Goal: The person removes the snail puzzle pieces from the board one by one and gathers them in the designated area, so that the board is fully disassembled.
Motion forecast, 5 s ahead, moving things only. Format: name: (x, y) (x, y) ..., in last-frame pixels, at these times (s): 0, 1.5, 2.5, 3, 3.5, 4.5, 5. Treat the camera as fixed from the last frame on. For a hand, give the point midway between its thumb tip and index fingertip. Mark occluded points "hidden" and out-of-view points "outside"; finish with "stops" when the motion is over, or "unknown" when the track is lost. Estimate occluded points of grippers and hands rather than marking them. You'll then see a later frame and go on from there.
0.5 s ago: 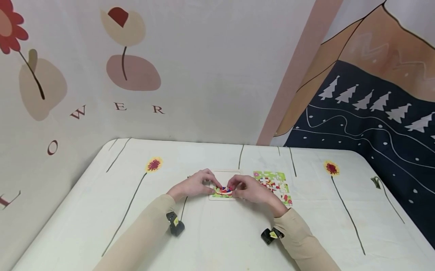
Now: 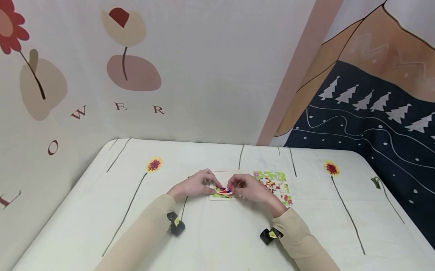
puzzle piece with red and purple shell stripes: (226, 193) (245, 190) (262, 192) (269, 195) (273, 199) stops
right hand: (225, 190) (244, 187) (259, 188) (267, 190) (270, 195) (270, 194) (268, 191)

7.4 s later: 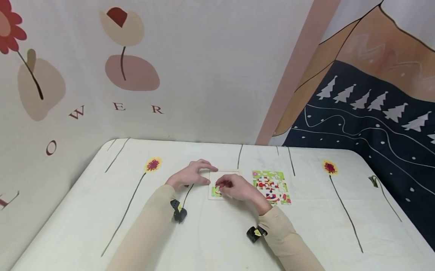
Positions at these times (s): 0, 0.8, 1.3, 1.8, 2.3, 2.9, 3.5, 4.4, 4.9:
green corner puzzle piece: (216, 192) (216, 191) (222, 190) (232, 188) (240, 188) (250, 190) (257, 193) (259, 196) (259, 197)
right hand: (212, 188) (213, 187) (218, 184) (229, 182) (237, 182) (248, 184) (254, 187) (256, 190) (256, 191)

